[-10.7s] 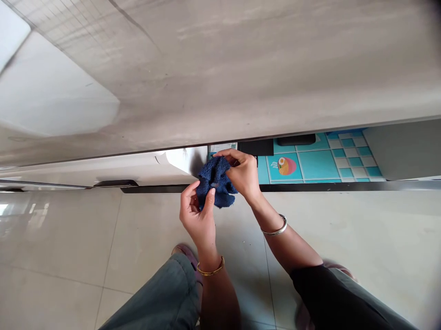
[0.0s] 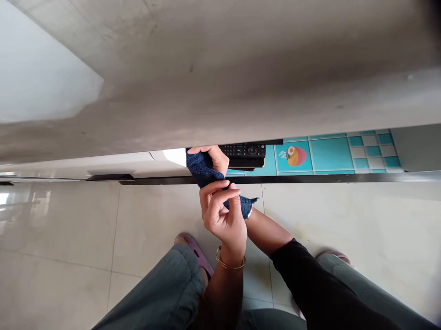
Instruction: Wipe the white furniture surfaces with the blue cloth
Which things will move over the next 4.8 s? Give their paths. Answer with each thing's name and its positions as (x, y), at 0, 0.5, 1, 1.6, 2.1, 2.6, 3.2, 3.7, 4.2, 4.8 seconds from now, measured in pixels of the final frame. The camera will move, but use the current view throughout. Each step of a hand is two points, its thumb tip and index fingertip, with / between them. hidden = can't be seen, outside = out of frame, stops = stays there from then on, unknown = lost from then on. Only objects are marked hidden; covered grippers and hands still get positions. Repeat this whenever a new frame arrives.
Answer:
dark blue cloth: (205, 171) (205, 170) (201, 175) (200, 161) (205, 162) (196, 163) (199, 165) (198, 162) (200, 158) (200, 159)
left hand: (233, 187)/(239, 192) (231, 188)/(236, 192) (210, 188)/(192, 187) (189, 181)/(190, 184) (187, 175)/(179, 173) (188, 178)/(185, 174) (196, 183)/(193, 182) (195, 186)/(193, 187) (199, 184)/(198, 184) (200, 183)/(199, 182)

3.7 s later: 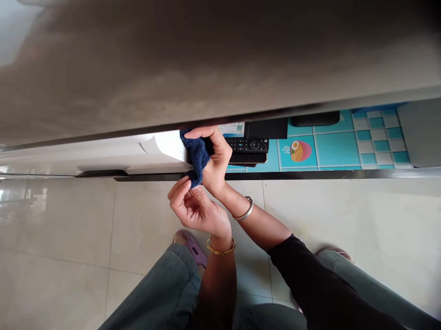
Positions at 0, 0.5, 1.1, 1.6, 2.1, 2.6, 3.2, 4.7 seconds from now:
dark blue cloth: (197, 156) (199, 152) (199, 152) (209, 153) (198, 156) (200, 155) (197, 155) (196, 199)
left hand: (194, 183)/(191, 183) (198, 180)/(197, 180) (199, 179)/(198, 178) (201, 179)/(199, 178) (201, 181)/(199, 181) (206, 183)/(205, 182) (205, 186)/(202, 186) (178, 217)/(171, 224)
right hand: (193, 141)/(186, 137) (201, 136)/(195, 133) (200, 136)/(197, 132) (206, 140)/(200, 136) (200, 151)/(193, 148) (199, 153)/(195, 146) (195, 151)/(190, 146) (197, 146)/(196, 140)

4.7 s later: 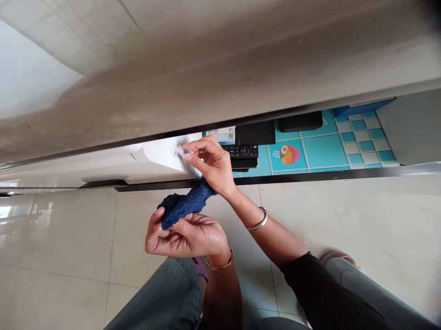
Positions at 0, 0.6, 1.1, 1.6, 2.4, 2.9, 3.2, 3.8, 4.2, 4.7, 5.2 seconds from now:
dark blue cloth: (186, 203) (185, 203) (192, 203) (189, 202) (189, 184) (192, 182) stops
left hand: (169, 220)/(162, 226) (175, 215)/(165, 225) (176, 216)/(167, 215) (177, 214)/(166, 212) (176, 192)/(170, 187) (177, 184)/(173, 184) (177, 184)/(173, 184) (177, 186)/(172, 185) stops
right hand: (187, 155)/(187, 149) (175, 149)/(176, 154) (175, 154)/(180, 151) (178, 151)/(181, 152) (177, 153)/(181, 153) (177, 153)/(181, 154) (176, 152)/(182, 154) (172, 151)/(183, 156) (173, 153)/(182, 156) (177, 157)/(182, 156) (176, 151)/(184, 155)

